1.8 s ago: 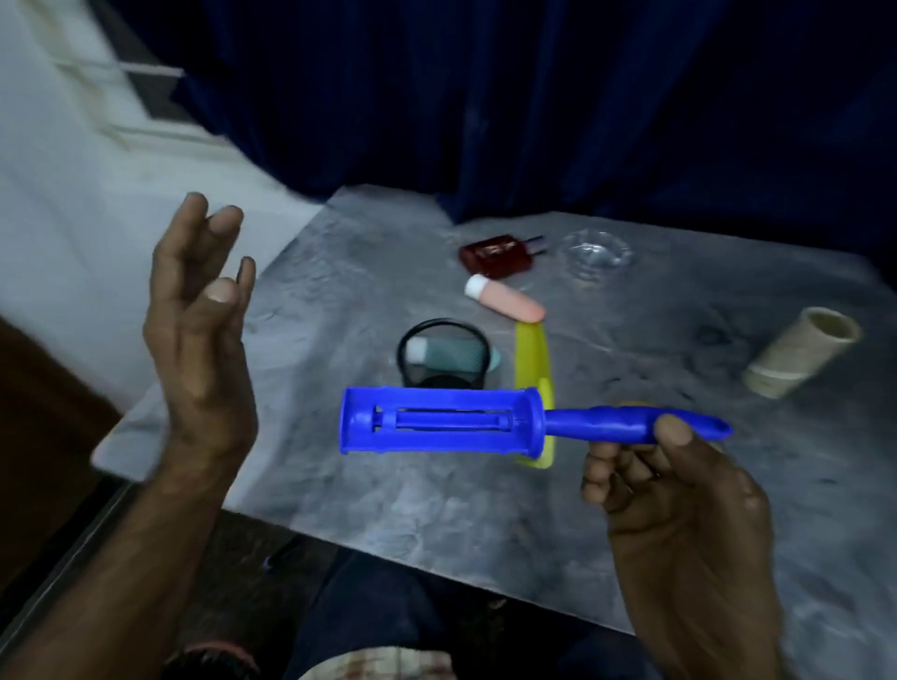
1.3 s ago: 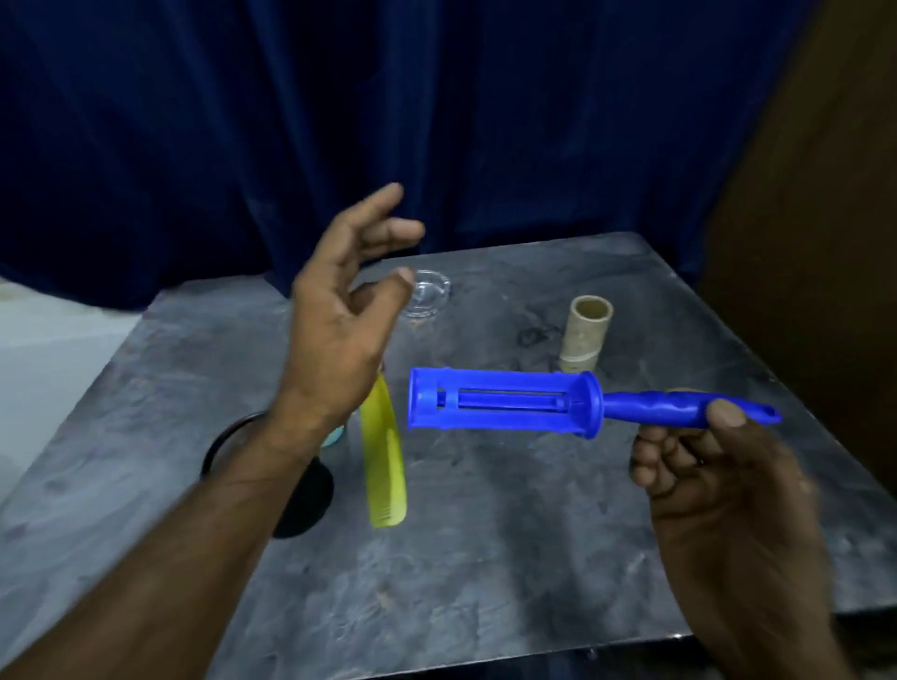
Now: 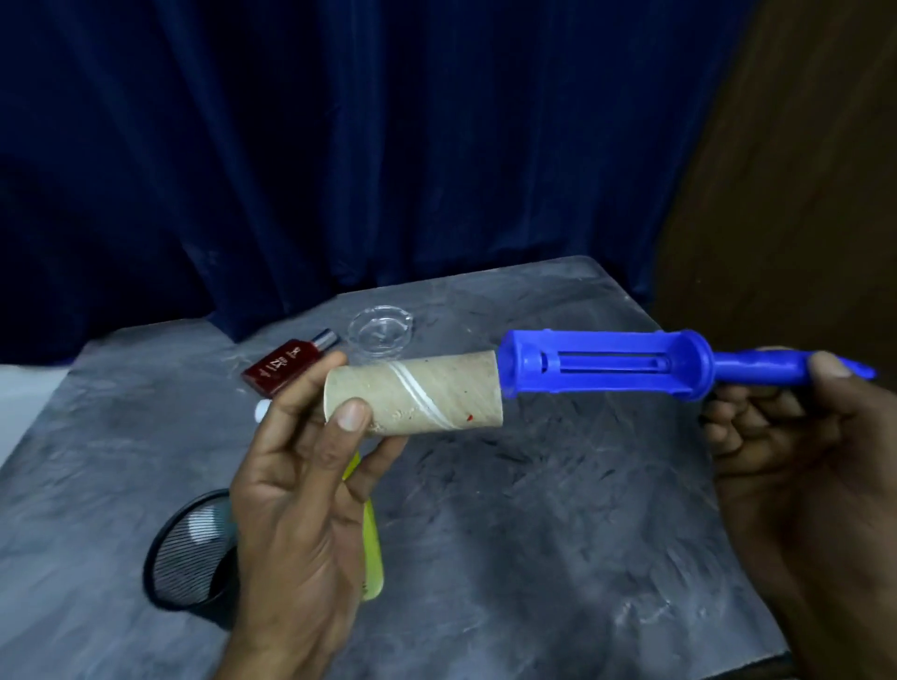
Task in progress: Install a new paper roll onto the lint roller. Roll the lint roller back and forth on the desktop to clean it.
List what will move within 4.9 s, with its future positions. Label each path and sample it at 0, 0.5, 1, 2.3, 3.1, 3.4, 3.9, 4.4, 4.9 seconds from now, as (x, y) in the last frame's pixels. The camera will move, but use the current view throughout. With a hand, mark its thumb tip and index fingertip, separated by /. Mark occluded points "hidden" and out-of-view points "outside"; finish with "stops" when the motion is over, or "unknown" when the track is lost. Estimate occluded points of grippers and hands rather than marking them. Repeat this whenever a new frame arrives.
blue lint roller handle: hidden hidden hidden (502, 413) (490, 429) (550, 413) (660, 407) (617, 406) (482, 426)
paper roll with white stripe: hidden hidden hidden (465, 374) (470, 396) (534, 380) (646, 375) (602, 375) (463, 393)

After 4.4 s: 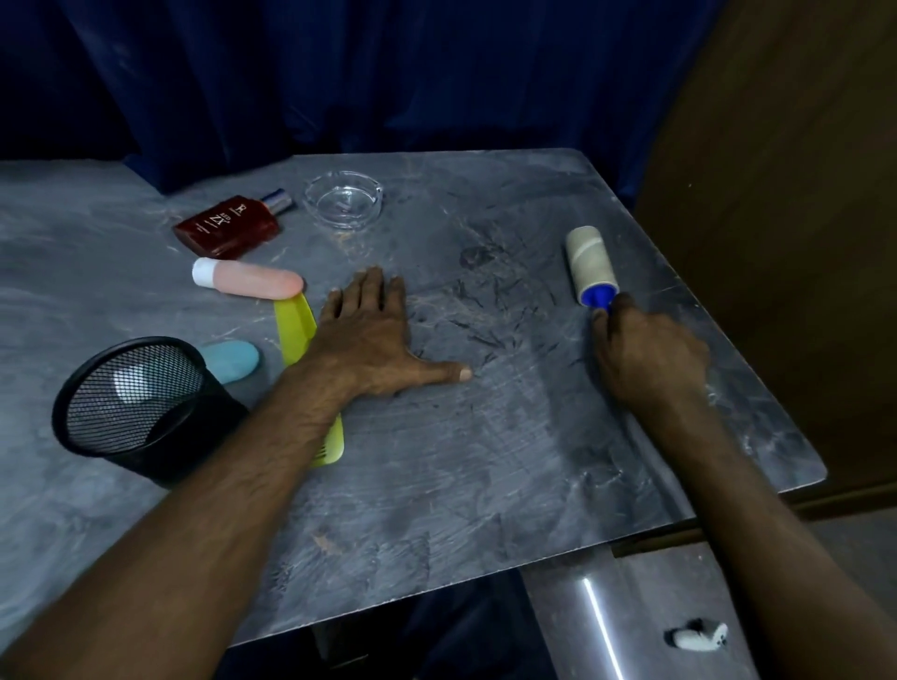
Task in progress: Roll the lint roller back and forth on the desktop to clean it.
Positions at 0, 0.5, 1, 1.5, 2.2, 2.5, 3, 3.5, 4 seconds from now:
blue lint roller handle: (600, 297) (460, 305) (507, 293) (649, 294) (576, 285) (473, 290) (566, 282) (701, 299) (567, 283)
paper roll with white stripe: (590, 264) (442, 267) (493, 260) (642, 262) (566, 252) (456, 256) (555, 249) (695, 268) (555, 250)
right hand: (601, 307)/(625, 313) (465, 320)/(484, 308) (512, 306)/(530, 305) (654, 301)/(668, 321) (579, 294)/(596, 307) (478, 303)/(498, 302) (565, 293)/(586, 300) (702, 313)/(718, 334) (569, 302)/(589, 311)

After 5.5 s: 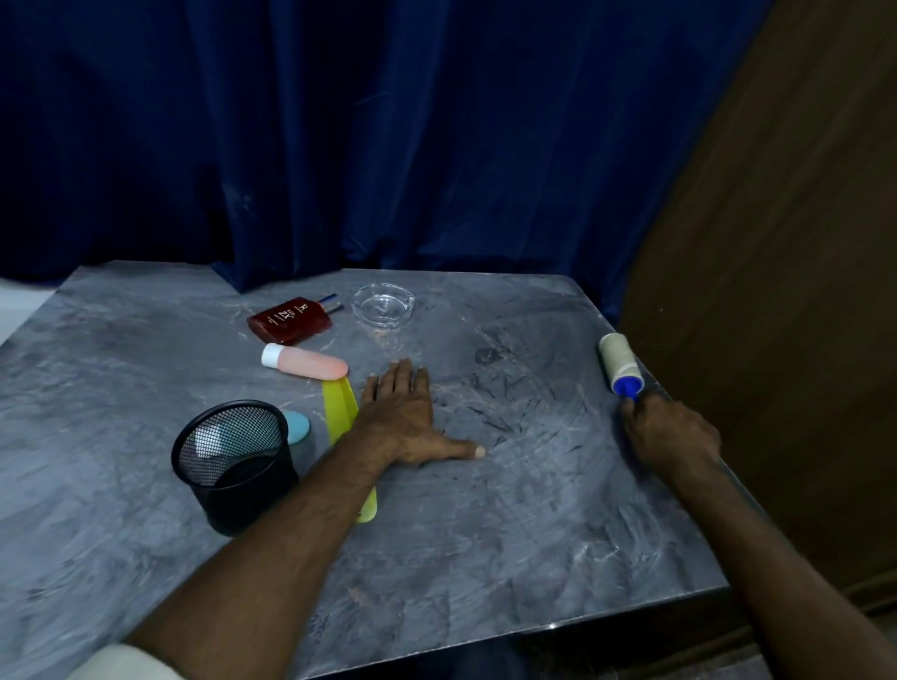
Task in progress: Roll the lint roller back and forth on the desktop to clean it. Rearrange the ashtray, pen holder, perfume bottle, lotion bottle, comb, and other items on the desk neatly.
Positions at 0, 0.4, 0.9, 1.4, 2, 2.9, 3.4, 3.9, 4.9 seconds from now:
blue lint roller handle: (628, 387) (546, 378) (468, 386) (567, 378) (617, 383) (467, 382) (573, 375) (635, 382) (481, 383)
paper roll with white stripe: (619, 362) (535, 350) (453, 356) (556, 351) (608, 355) (450, 352) (561, 349) (626, 358) (465, 356)
right hand: (628, 397)/(645, 415) (547, 391)/(562, 399) (475, 403)/(490, 400) (567, 388)/(583, 402) (618, 393)/(635, 411) (473, 402)/(489, 400) (572, 383)/(588, 393) (634, 393)/(651, 407) (483, 394)/(500, 399)

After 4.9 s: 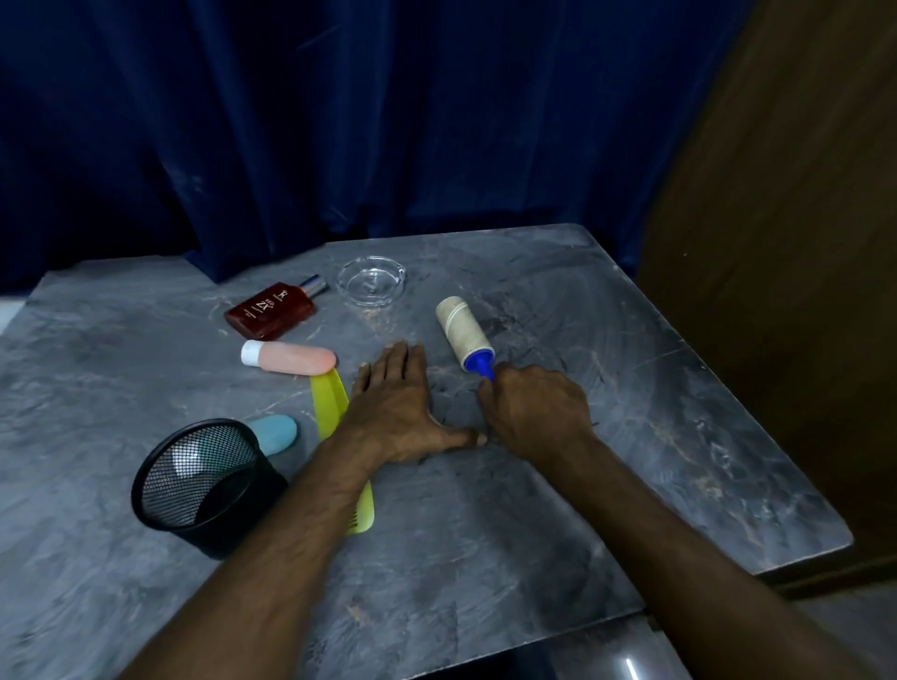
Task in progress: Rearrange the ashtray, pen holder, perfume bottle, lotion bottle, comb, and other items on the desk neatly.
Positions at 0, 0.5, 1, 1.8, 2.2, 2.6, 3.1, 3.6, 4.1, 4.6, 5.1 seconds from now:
clear glass ashtray: (371, 282) (371, 282) (372, 279) (373, 262) (335, 229) (249, 219) (90, 306) (91, 374) (81, 381) stops
black mesh pen holder: (207, 485) (207, 485) (207, 485) (207, 485) (207, 485) (207, 485) (207, 485) (207, 485) (207, 485) (199, 492) (6, 481)
left hand: (486, 433)/(417, 335) (423, 297)/(384, 258) (348, 281)/(312, 258) (353, 264)/(329, 257) (315, 228)/(287, 229) (213, 216)/(194, 229) (42, 302)/(17, 319) (52, 373)/(31, 384) (35, 388)/(17, 398) (157, 559)/(117, 467) (52, 519)/outside
right hand: (483, 377)/(504, 378) (459, 299)/(495, 312) (412, 256)/(420, 253) (399, 258)/(411, 250) (366, 218)/(377, 216) (293, 207)/(305, 206) (141, 300)/(158, 289) (144, 362)/(163, 350) (141, 355)/(154, 345) (287, 436)/(248, 428) (125, 443)/(80, 426)

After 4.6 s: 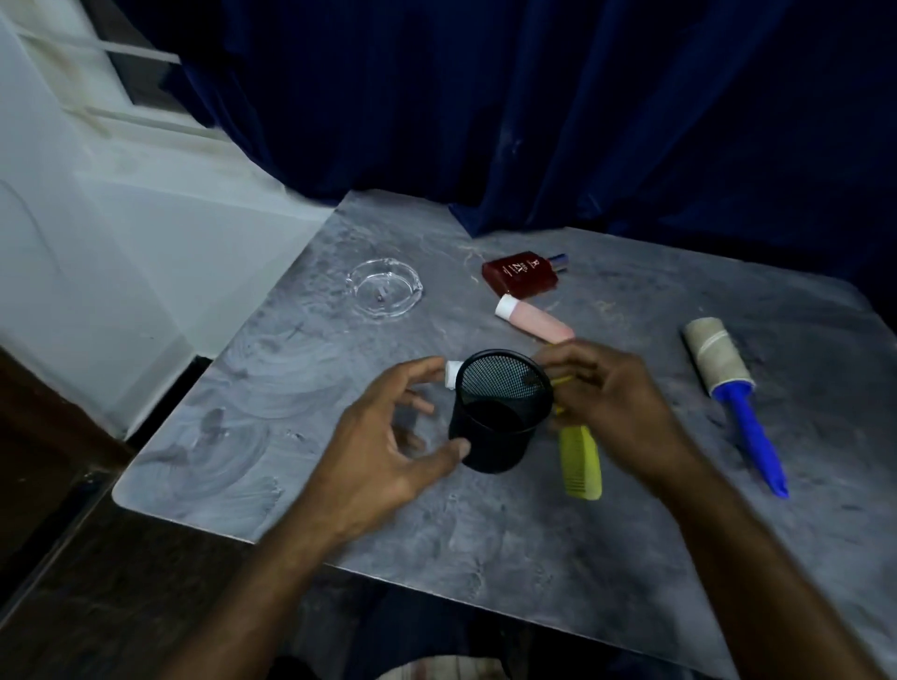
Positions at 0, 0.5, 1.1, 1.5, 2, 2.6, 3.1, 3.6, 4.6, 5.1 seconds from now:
black mesh pen holder: (499, 408) (406, 343) (354, 338) (358, 331) stops
red perfume bottle: (520, 273) (520, 273) (520, 273) (520, 273) (520, 273) (533, 271) (535, 251) (481, 272) (474, 277) (475, 278)
pink lotion bottle: (534, 320) (534, 320) (534, 320) (534, 320) (536, 316) (634, 341) (653, 329) stops
light blue lotion bottle: (492, 379) (492, 379) (492, 379) (492, 379) (492, 379) (492, 379) (492, 379) (492, 379) (492, 379) (495, 353)
yellow-green comb: (577, 437) (577, 437) (577, 437) (577, 437) (577, 437) (540, 392) stops
left hand: (465, 446)/(446, 363) (427, 384)/(371, 307) (375, 359)/(324, 313) (347, 337)/(277, 286) (545, 238)/(550, 227) (543, 297)/(512, 254) (545, 272)/(506, 243) (474, 315)/(456, 262) (480, 313)/(461, 279) (498, 378)/(473, 333)
right hand: (558, 390)/(535, 371) (461, 347)/(438, 322) (395, 335)/(378, 308) (449, 318)/(438, 294) (533, 318)/(536, 305) (597, 361)/(582, 335) (535, 266)/(550, 269) (488, 288)/(495, 263) (485, 295)/(494, 266) (521, 331)/(531, 322)

